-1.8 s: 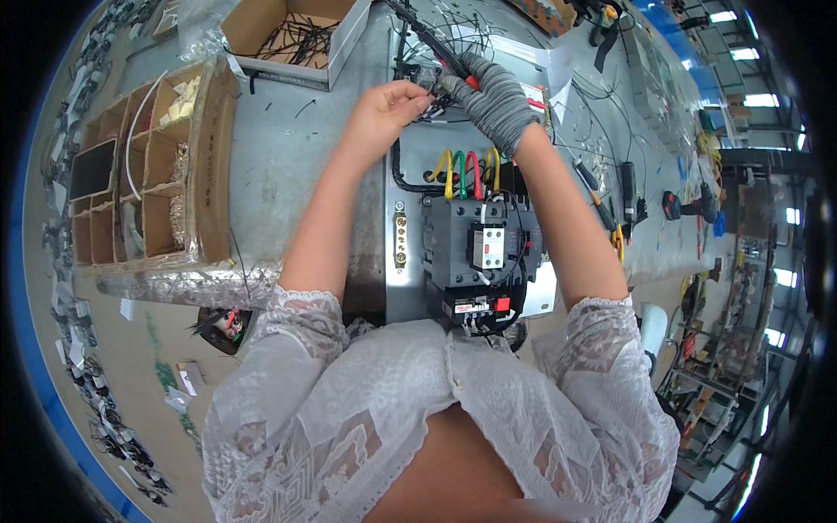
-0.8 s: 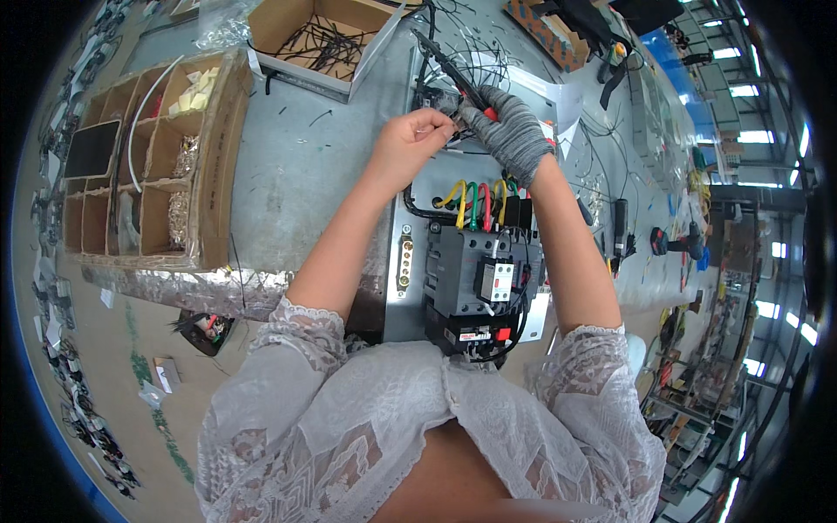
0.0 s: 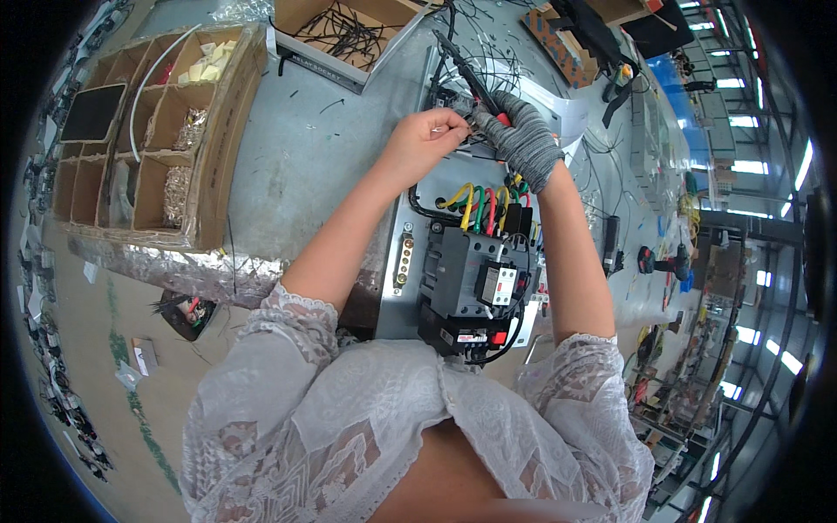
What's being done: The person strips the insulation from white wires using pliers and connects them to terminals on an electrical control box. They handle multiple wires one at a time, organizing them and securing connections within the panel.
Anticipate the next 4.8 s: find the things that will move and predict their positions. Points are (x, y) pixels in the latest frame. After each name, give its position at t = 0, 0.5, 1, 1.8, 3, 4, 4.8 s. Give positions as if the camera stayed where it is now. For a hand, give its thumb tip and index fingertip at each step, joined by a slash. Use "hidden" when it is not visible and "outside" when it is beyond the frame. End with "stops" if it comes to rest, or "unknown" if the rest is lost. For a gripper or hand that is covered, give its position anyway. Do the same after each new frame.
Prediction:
black crimping pliers with red handles: (471, 78) (463, 83) (572, 75) (530, 137) (497, 144) (489, 132) (486, 133)
thin wire with white sleeve: (471, 133) (468, 133) (464, 135) (460, 133) (452, 133) (444, 127) (444, 128)
left hand: (464, 134)/(464, 136) (463, 131)/(466, 132) (461, 127)/(464, 129) (458, 125)/(460, 126) (453, 127)/(456, 122) (444, 119)/(444, 117) (445, 119)/(446, 118)
right hand: (473, 117)/(481, 107) (469, 121)/(477, 106) (563, 129)/(566, 124) (527, 195)/(518, 152) (544, 187)/(543, 140) (535, 182)/(532, 132) (538, 168)/(524, 134)

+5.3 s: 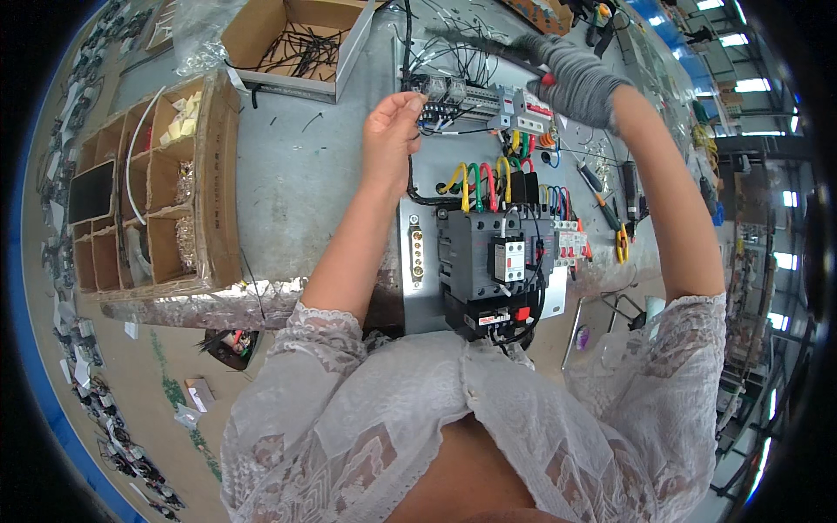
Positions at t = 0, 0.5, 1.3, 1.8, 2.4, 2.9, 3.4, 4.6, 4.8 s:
black crimping pliers with red handles: (494, 50) (478, 124) (471, 123) (468, 126) (465, 114) (464, 116) (470, 118) (466, 107) (465, 110)
right hand: (535, 86)/(528, 49) (526, 162)/(523, 133) (517, 149)/(512, 108) (519, 159)/(505, 124) (519, 123)/(500, 88) (510, 126)/(497, 98) (524, 140)/(505, 104) (523, 118)/(500, 86) (523, 126)/(500, 93)

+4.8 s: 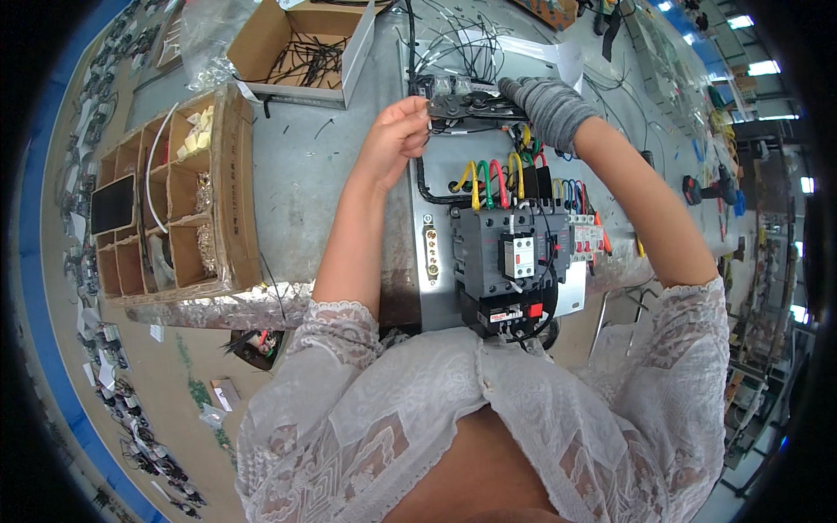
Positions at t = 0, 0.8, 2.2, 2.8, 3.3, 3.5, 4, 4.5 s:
black crimping pliers with red handles: (475, 107) (423, 70) (445, 50) (442, 49) (436, 59) (427, 64) (545, 22) (559, 339)
thin wire with white sleeve: hidden hidden (455, 112) (456, 113) (453, 111) (454, 112) (447, 107) (439, 107)
left hand: (427, 114)/(431, 114) (342, 94)/(444, 101) (452, 104)/(461, 109) (450, 105)/(460, 108) (448, 104)/(454, 106) (448, 108)/(453, 110) (441, 99)/(446, 100) (430, 95)/(438, 96)
right hand: (533, 120)/(508, 88) (440, 124)/(438, 100) (459, 87)/(461, 75) (455, 89)/(459, 77) (457, 93)/(458, 75) (456, 92)/(458, 72) (561, 78)/(567, 53) (583, 397)/(574, 367)

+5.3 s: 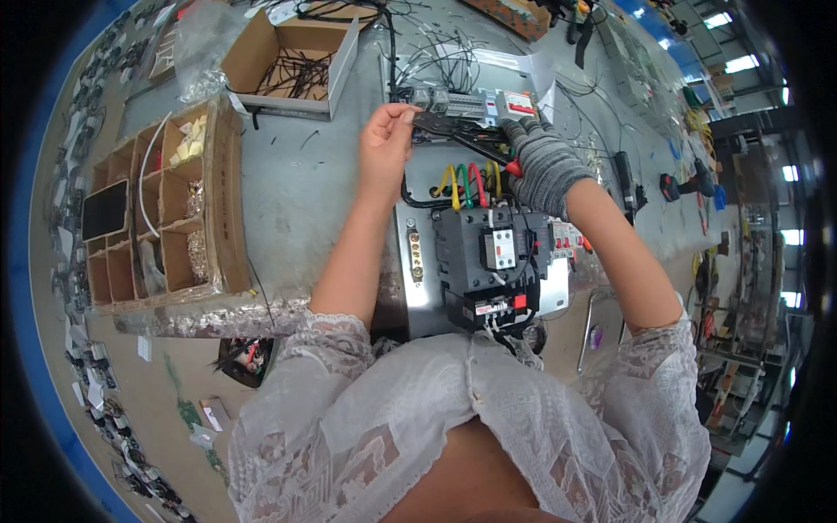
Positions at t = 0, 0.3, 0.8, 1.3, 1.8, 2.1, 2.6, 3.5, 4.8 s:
black crimping pliers with red handles: (463, 135) (456, 129) (454, 126) (454, 121) (455, 123) (453, 123) (453, 123) (443, 106) (454, 119)
thin wire with white sleeve: (417, 123) (410, 122) (413, 125) (413, 126) (412, 125) (411, 125) (410, 126) (401, 118) (410, 121)
left hand: (410, 113)/(417, 114) (405, 114)/(408, 115) (411, 117)/(414, 116) (410, 116)/(412, 116) (409, 116)/(409, 118) (408, 115)/(407, 118) (407, 116)/(406, 116) (395, 114)/(397, 115) (408, 115)/(409, 115)
right hand: (515, 169)/(513, 124) (511, 161)/(502, 111) (511, 154)/(503, 111) (522, 150)/(497, 111) (514, 155)/(492, 123) (511, 150)/(493, 107) (507, 157)/(489, 124) (507, 98)/(466, 75) (508, 143)/(488, 113)

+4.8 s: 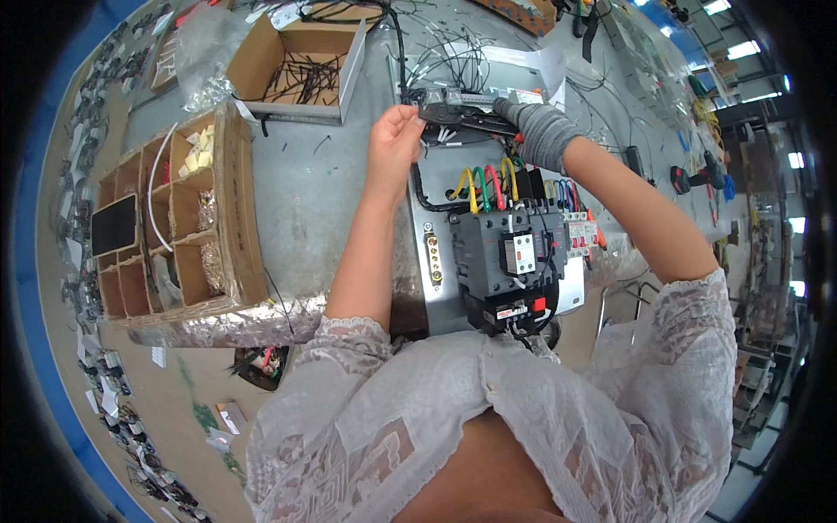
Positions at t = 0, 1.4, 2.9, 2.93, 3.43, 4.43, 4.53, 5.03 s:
black crimping pliers with red handles: (468, 120) (471, 60) (422, 56) (418, 56) (418, 61) (407, 69) (407, 70) (593, 34)
left hand: (422, 118)/(423, 118) (451, 119)/(478, 143) (431, 105)/(438, 106) (433, 106)/(439, 106) (435, 109)/(438, 105) (433, 113)/(435, 115) stops
right hand: (522, 143)/(501, 113) (476, 134)/(480, 121) (439, 85)/(437, 71) (439, 85)/(438, 72) (439, 93)/(437, 78) (435, 101)/(433, 85) (435, 102)/(434, 85) (604, 88)/(606, 59)

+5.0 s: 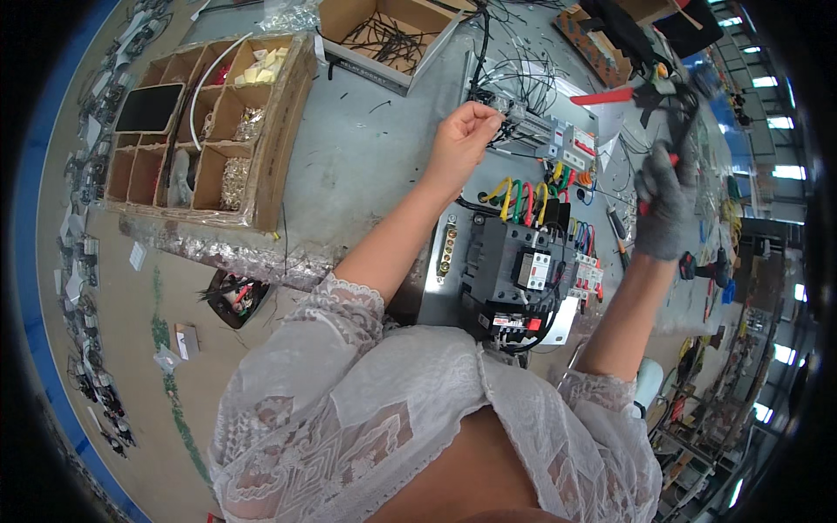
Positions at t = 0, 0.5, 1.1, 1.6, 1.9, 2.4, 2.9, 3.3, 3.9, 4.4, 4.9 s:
black crimping pliers with red handles: (664, 102) (708, 215) (756, 192) (784, 255) (567, 142) (529, 133) (527, 132) (525, 135) (520, 126) stops
thin wire with white sleeve: (501, 126) (495, 120) (495, 121) (493, 120) (496, 122) (496, 126) (495, 126) (494, 129) (489, 125) (484, 119) (483, 120)
left hand: (497, 119)/(499, 121) (490, 112)/(493, 113) (490, 113)/(492, 112) (492, 113)/(494, 112) (492, 115)/(494, 114) (494, 119)/(493, 116) (495, 118)/(495, 117) (493, 116)/(493, 117) (487, 114)/(487, 112) stops
right hand: (657, 152)/(667, 127) (701, 242)/(712, 190) (752, 237)/(766, 152) (782, 213)/(788, 162) (589, 181)/(594, 139) (568, 171)/(565, 122) (567, 170)/(562, 129) (562, 161)/(554, 130) (551, 158)/(548, 121) (552, 149)/(538, 101) (547, 156)/(540, 111)

